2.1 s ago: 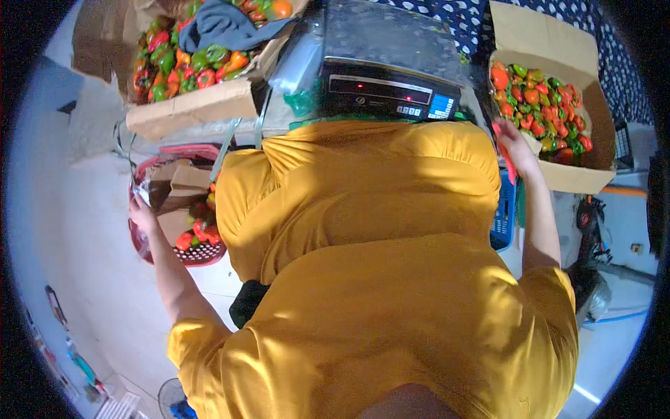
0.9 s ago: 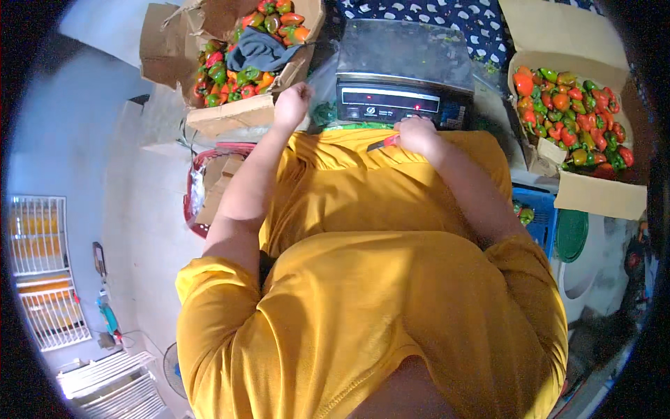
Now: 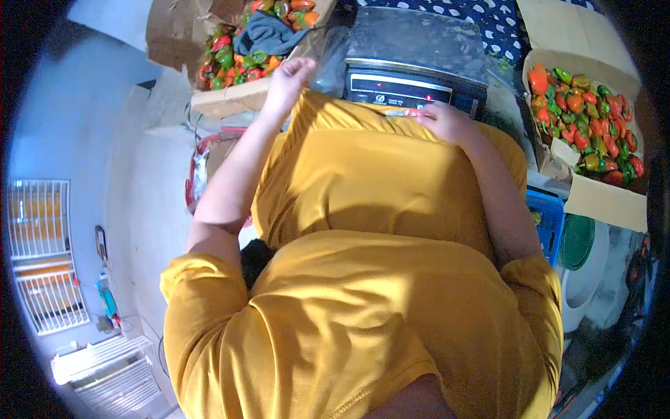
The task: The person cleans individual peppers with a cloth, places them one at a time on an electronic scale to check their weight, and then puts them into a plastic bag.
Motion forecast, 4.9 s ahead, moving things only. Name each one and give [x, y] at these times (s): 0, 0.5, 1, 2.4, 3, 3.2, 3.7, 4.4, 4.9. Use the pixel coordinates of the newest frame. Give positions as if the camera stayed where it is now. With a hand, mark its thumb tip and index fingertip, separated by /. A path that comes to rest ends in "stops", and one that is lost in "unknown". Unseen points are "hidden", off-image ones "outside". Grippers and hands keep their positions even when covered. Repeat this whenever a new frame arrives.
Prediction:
red-handled knife: [410, 113] [423, 113] [437, 113] stops
gray and yellow cloth: [268, 34] [268, 34] [268, 34] [358, 108] [360, 118] [357, 113] [385, 118] [384, 127] [382, 132]
clear plastic bag: [330, 58] [390, 118] [397, 147] hidden hidden hidden hidden hidden hidden
small green pepper with an orange patch: hidden hidden hidden hidden [265, 50] [257, 46] [297, 54] [382, 81] [378, 85]
left hand: [312, 63]/[315, 70] [402, 173]/[392, 167] [307, 49]/[307, 38] [356, 150]/[360, 140] [272, 52]/[260, 45] [241, 43]/[255, 39] [386, 106]/[372, 67] [387, 111]/[374, 68] [376, 111]/[367, 80]
right hand: [416, 121]/[419, 120] [399, 101]/[393, 108] [400, 126]/[396, 123] [410, 100]/[399, 99] [376, 116]/[370, 88] [368, 104]/[354, 91] [378, 72]/[369, 71] [387, 72]/[370, 74] [383, 82]/[373, 80]

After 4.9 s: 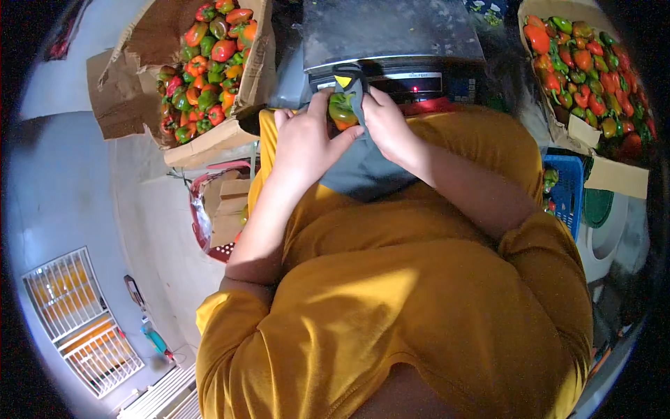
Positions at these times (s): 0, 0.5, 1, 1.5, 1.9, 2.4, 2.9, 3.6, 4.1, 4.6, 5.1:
red-handled knife: [424, 107] [424, 107] [395, 115] [407, 37] [342, 114] [480, 21] [390, 90] [402, 106] [396, 109] [390, 108] [383, 107]
gray and yellow cloth: [364, 157] [365, 154] [360, 157] [360, 157] [360, 157] [360, 157] [360, 157] [360, 157] [337, 165] [303, 157] [345, 191]
small green pepper with an orange patch: [342, 110] [338, 108] [307, 109] [293, 104] [322, 113] [296, 114] [345, 25] [339, 29] stops
left hand: [351, 134]/[330, 98] [354, 126]/[332, 91] [323, 129]/[306, 93] [321, 118]/[313, 99] [347, 135]/[341, 114] [327, 132]/[310, 106] [364, 40]/[336, 16] [305, 72]/[289, 54] [338, 113]/[336, 104] [438, 203]/[467, 203] [308, 45]/[305, 35]
right hand: [350, 92]/[338, 91] [358, 86]/[343, 92] [405, 112]/[413, 108] [408, 62]/[406, 58] [347, 131]/[363, 117] [467, 8]/[463, 18] [395, 96]/[399, 100] [388, 95]/[380, 98] [398, 108]/[390, 92] [315, 198]/[304, 183] [317, 219]/[302, 211]

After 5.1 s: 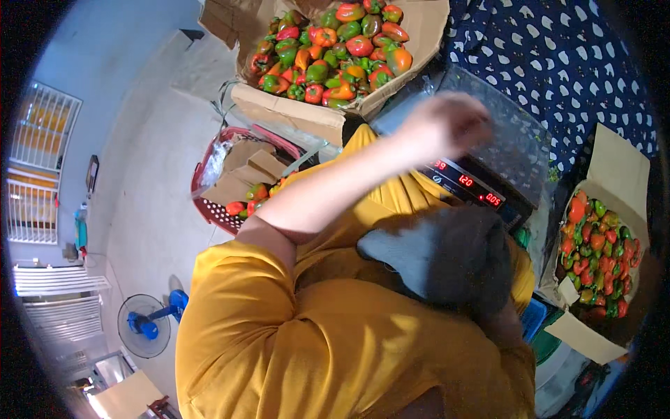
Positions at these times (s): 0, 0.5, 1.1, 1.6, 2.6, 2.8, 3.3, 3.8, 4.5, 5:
gray and yellow cloth: [445, 257] [440, 247] [443, 251] [458, 229] [454, 223] [454, 221] [468, 200] [492, 216] [485, 218] [475, 216]
tapered green-brown pepper: hidden hidden hidden hidden [364, 17] [356, 14] [453, 108] [497, 179] [474, 192] [466, 199]
left hand: [463, 127]/[464, 117] [402, 67]/[373, 53] [382, 61]/[363, 47] [352, 29]/[347, 18] [378, 19]/[346, 23] [371, 19]/[349, 16] [440, 105]/[441, 106] [474, 204]/[468, 192] [457, 209]/[490, 170] [446, 206]/[477, 182]
right hand: [392, 261]/[378, 247] [399, 251]/[383, 242] [423, 258]/[421, 246] [491, 257]/[467, 262] [428, 216]/[440, 222] [428, 220]/[446, 222] [452, 180]/[456, 176] [480, 197]/[485, 183] [491, 190]/[471, 171] [482, 196]/[471, 185]

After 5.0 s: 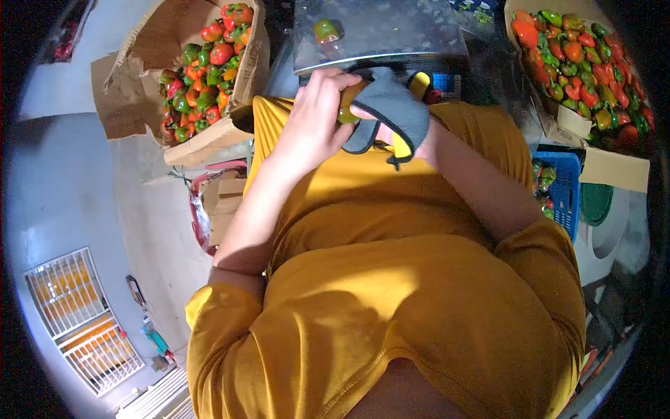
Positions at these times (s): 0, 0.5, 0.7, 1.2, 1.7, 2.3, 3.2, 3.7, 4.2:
red-handled knife: [404, 106] [404, 106] [385, 105] [379, 113] [371, 124] [368, 114] [392, 47] [468, 29] hidden
gray and yellow cloth: [389, 110] [344, 185] [353, 167] [360, 152] [362, 162] [362, 162] [362, 162] [362, 162] [360, 149]
tapered green-brown pepper: [350, 103] [283, 123] [295, 121] [323, 117] [328, 113] [329, 122] [381, 29] [369, 26] [369, 26]
left hand: [348, 121]/[350, 79] [251, 115]/[306, 99] [338, 152]/[354, 144] [335, 135]/[327, 98] [348, 139]/[333, 96] [355, 147]/[333, 107] [357, 28]/[354, 14] [365, 65]/[363, 52] [346, 141]/[333, 137]
right hand: [367, 87]/[354, 85] [353, 204]/[355, 198] [396, 117]/[394, 115] [397, 100]/[404, 100] [358, 144]/[370, 128] [355, 117]/[384, 106] [388, 46]/[401, 37] [475, 21]/[478, 17] [564, 57]/[584, 53]

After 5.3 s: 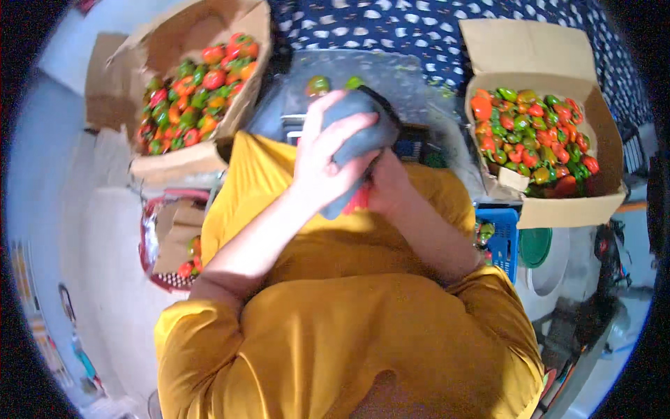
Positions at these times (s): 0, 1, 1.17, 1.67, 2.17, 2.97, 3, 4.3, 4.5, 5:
red-handled knife: [359, 197] [356, 177] [364, 132] [342, 159] [435, 124] [430, 122] [428, 121] [385, 119] [401, 113] [481, 95]
gray and yellow cloth: [359, 131] [303, 191] stops
round green and orange pepper: hidden [335, 147] [311, 133] [309, 135] [277, 132] [349, 72] [348, 71] [351, 72] [346, 72] [332, 51]
left hand: [362, 140]/[359, 119] [341, 175]/[330, 118] [333, 160]/[309, 109] [333, 166]/[308, 108] [306, 149]/[273, 107] [355, 67]/[333, 59] [353, 66]/[331, 61] [338, 75]/[354, 58] [335, 80]/[349, 61] [335, 66]/[331, 40]
right hand: [370, 118]/[340, 125] [346, 141]/[331, 165] [362, 131]/[355, 142] [337, 171]/[347, 163] [423, 108]/[421, 113] [442, 100]/[421, 112] [440, 100]/[420, 112] [372, 119]/[375, 122] [387, 114]/[386, 119] [475, 112]/[487, 99]

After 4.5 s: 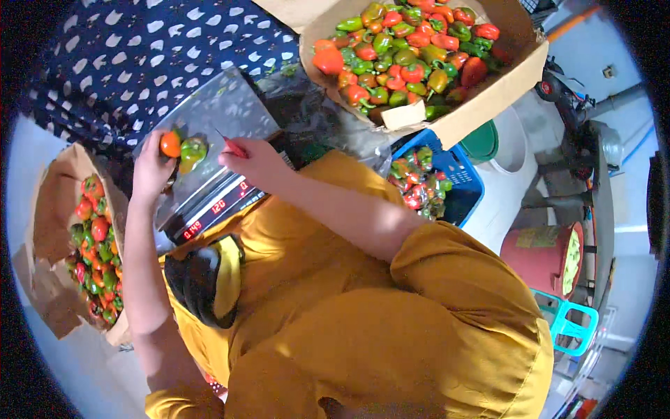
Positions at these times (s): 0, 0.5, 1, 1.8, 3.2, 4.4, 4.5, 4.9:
red-handled knife: [232, 147] [314, 46] [287, 70] [270, 78] [338, 44] [362, 28] [303, 66] [244, 116]
round green and orange pepper: [170, 145] [136, 149] [182, 285] [184, 274] stops
large red-orange pepper: [328, 59] [315, 56] [249, 69] [221, 132] [324, 49] [323, 62] stops
orange-olive pepper: hidden hidden hidden hidden hidden [332, 4] [259, 51] [211, 132]
left hand: [168, 159]/[165, 133] [149, 161]/[129, 141] [172, 291]/[172, 275] [177, 281]/[178, 265] [174, 282]/[175, 267] [174, 276]/[177, 265] stops
right hand: [219, 162]/[226, 164] [319, 68]/[324, 44] [258, 67]/[261, 70] [243, 102]/[259, 78] [323, 63]/[338, 43] [341, 10]/[333, 9] [283, 50]/[274, 51] [231, 129]/[227, 126]

